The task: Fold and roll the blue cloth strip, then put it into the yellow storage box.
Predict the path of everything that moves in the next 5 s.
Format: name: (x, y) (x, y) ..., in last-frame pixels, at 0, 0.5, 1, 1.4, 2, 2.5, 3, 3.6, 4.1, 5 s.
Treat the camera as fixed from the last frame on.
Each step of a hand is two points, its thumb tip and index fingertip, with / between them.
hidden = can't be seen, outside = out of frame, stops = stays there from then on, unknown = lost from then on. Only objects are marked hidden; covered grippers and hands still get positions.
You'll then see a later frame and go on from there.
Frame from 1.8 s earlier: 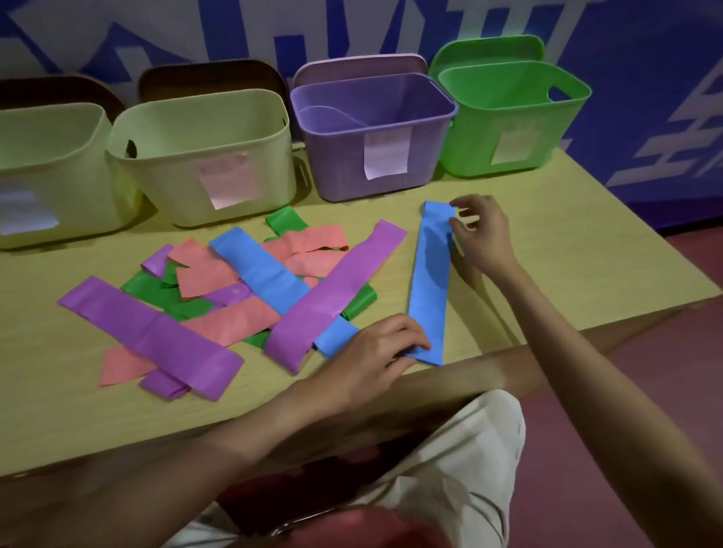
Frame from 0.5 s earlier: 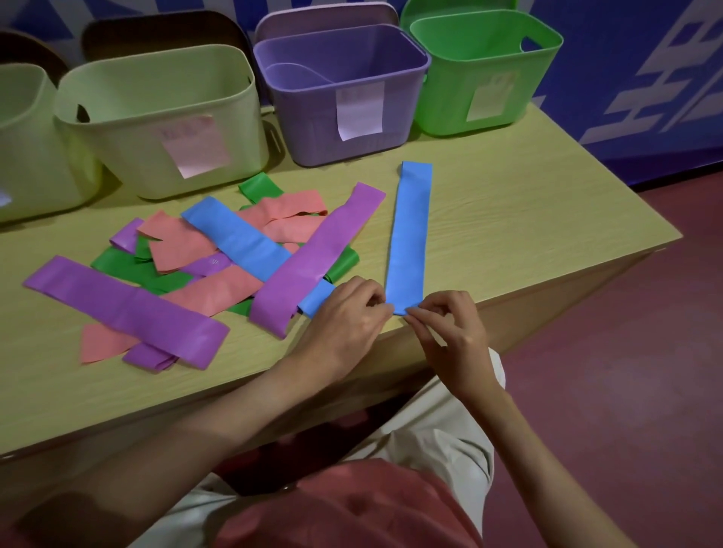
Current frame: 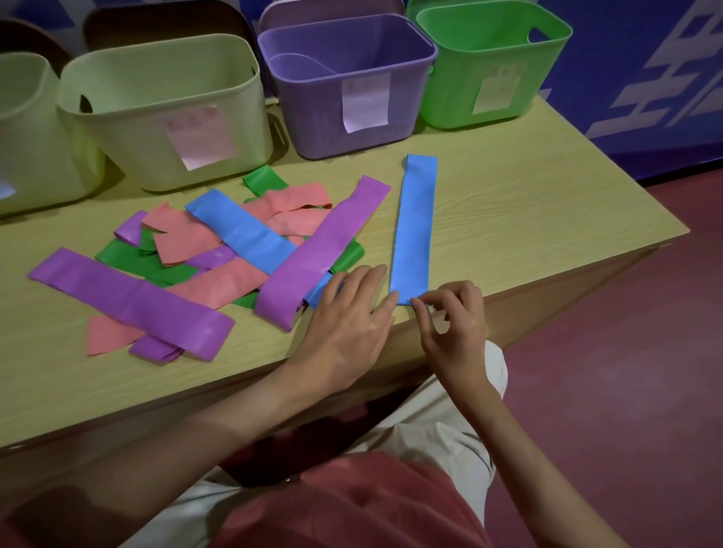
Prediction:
blue cloth strip: (413, 230) (413, 228) (414, 223) (415, 224) (405, 239) (360, 258) (324, 264) (289, 270) (290, 268) (276, 266)
left hand: (388, 313)/(389, 293) (384, 313)/(389, 279) (393, 292)/(395, 260) (398, 289)/(393, 284) (377, 284)/(378, 278) (335, 247)/(336, 238) (288, 235)/(297, 233) (253, 240)/(262, 228) (255, 241)/(263, 263) (247, 240)/(247, 284)
right hand: (420, 298)/(424, 301) (418, 298)/(419, 297) (420, 287)/(416, 278) (420, 288)/(416, 277) (404, 280)/(397, 262) (359, 245)/(350, 230) (317, 233)/(326, 234) (275, 250)/(274, 206) (275, 238)/(277, 236) (272, 247)/(266, 235)

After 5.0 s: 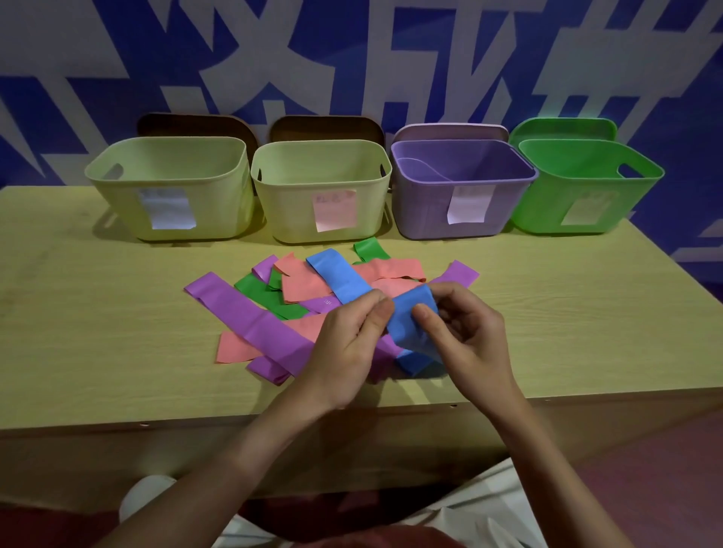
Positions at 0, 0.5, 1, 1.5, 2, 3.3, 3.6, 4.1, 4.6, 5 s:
blue cloth strip: (411, 322) (419, 333) (412, 332) (409, 332) (411, 335) (407, 332) (409, 333) (407, 329) (418, 337) (420, 341)
left hand: (393, 298)/(386, 332) (397, 294)/(395, 335) (388, 303)/(382, 341) (389, 307)/(382, 340) (393, 298)/(384, 340) (389, 314)/(378, 343) (392, 308)/(386, 343) (388, 310)/(379, 339) (403, 323)/(392, 338) (399, 313)/(383, 342)
right hand: (409, 307)/(409, 297) (418, 309)/(419, 305) (414, 314)/(413, 294) (406, 315)/(409, 306) (407, 321)/(412, 310) (412, 330)/(411, 302) (409, 329)/(417, 314) (411, 327)/(414, 305) (416, 321)/(424, 306) (420, 324)/(419, 299)

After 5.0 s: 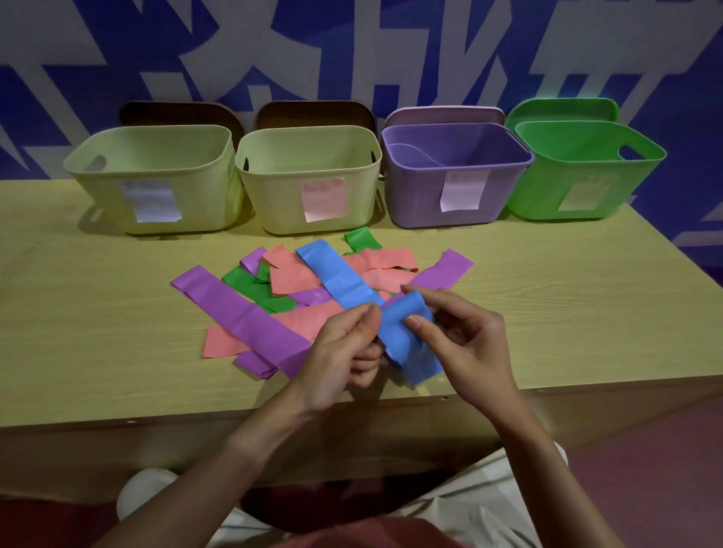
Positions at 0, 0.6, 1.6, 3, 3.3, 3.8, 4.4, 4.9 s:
blue cloth strip: (406, 334) (411, 334) (405, 330) (405, 331) (398, 322) (407, 329) (402, 321) (408, 322)
right hand: (406, 317)/(405, 291) (407, 319)/(415, 293) (402, 316)/(401, 277) (403, 312)/(399, 294) (394, 323)/(399, 282) (408, 314)/(402, 294) (406, 311)/(406, 281) (413, 309)/(411, 291)

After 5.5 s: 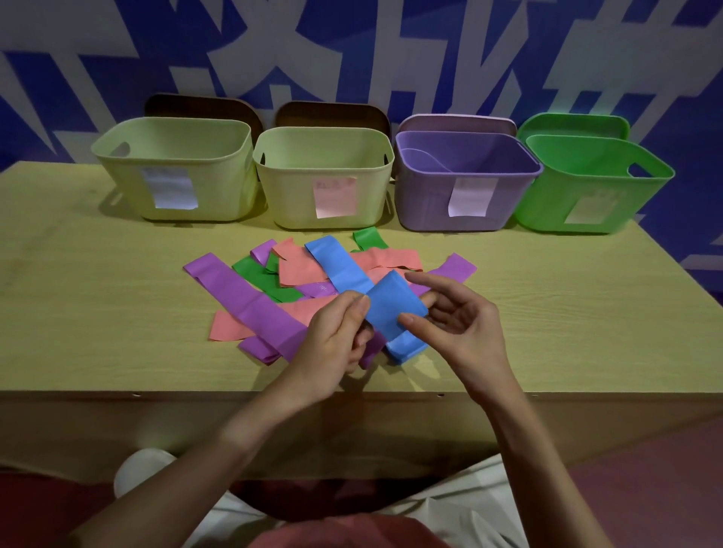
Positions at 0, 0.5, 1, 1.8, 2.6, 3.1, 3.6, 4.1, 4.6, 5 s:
blue cloth strip: (393, 305) (389, 322) (379, 365) (267, 286) (183, 123) (219, 171) (228, 177) (227, 168) hidden hidden
left hand: (369, 300)/(363, 323) (368, 317)/(367, 343) (363, 350)/(363, 399) (253, 290)/(281, 297) (190, 132)/(179, 132) (220, 175)/(216, 173) (231, 186)/(225, 180) (211, 129)/(199, 133) (233, 136)/(234, 132) (303, 233)/(308, 231)
right hand: (397, 319)/(404, 279) (399, 321)/(400, 292) (397, 359)/(390, 331) (295, 286)/(275, 261) (231, 133)/(231, 116) (241, 141)/(244, 131) (241, 140)/(242, 130) (227, 112)/(236, 99) (281, 147)/(284, 120) (366, 285)/(354, 278)

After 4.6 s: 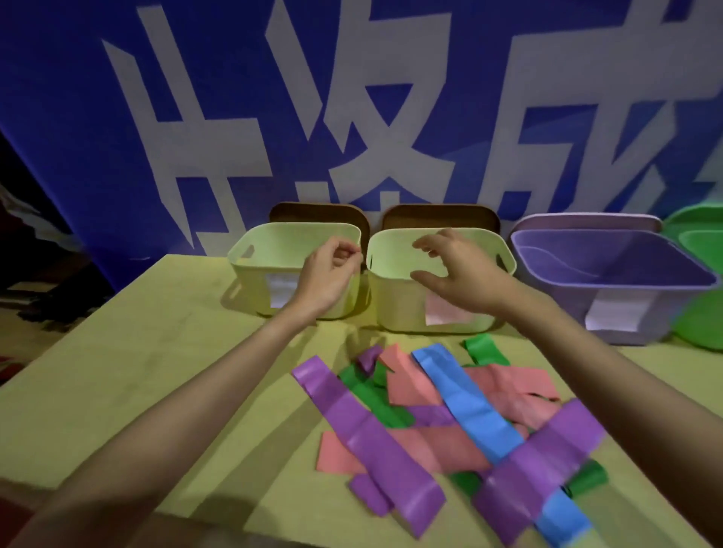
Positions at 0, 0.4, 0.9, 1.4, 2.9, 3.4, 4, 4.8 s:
blue cloth strip: (483, 424) (483, 424) (454, 396) (483, 418) (483, 349) (546, 387) (584, 379) (628, 456)
purple cloth strip: (542, 463) (542, 463) (579, 454) (560, 413) (549, 448) stops
left hand: (358, 255)/(359, 252) (416, 349)/(420, 345) (437, 362)/(428, 360) (457, 382)/(453, 363) (422, 317)/(417, 300) (465, 368)/(471, 357) (536, 395)/(548, 379) outside
right hand: (410, 272)/(412, 243) (505, 436)/(486, 421) (491, 509)/(489, 490) (565, 384)/(565, 394) (621, 446)/(610, 427) outside outside (708, 393)/(706, 381)

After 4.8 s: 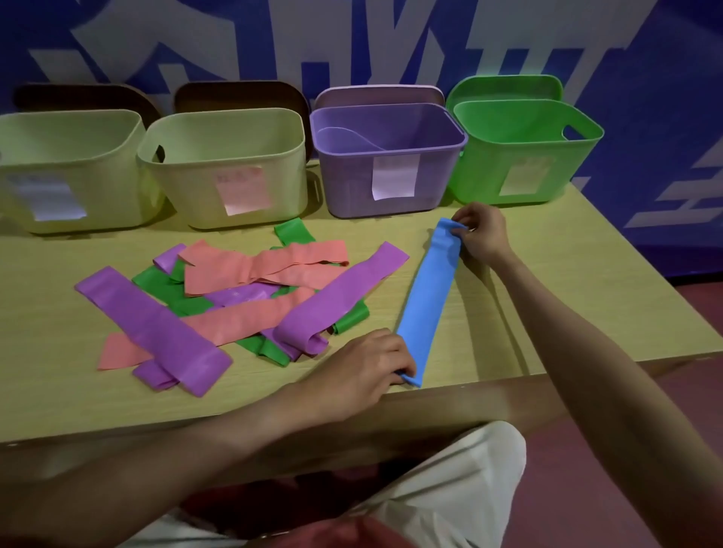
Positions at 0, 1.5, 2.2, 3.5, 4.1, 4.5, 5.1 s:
blue cloth strip: (429, 299) (421, 296) (420, 294) (422, 289) (424, 286) (425, 284) (363, 343)
left hand: (402, 370)/(410, 371) (393, 363)/(391, 357) (392, 347)/(396, 329) (379, 366)/(391, 339) (384, 354)/(396, 326) (401, 336)/(398, 329) (341, 333)/(344, 329)
right hand: (456, 232)/(455, 223) (413, 368)/(414, 364) (412, 362)/(417, 369) (415, 348)/(416, 340) (417, 348)/(419, 339) (422, 337)/(421, 338) (362, 334)/(359, 310)

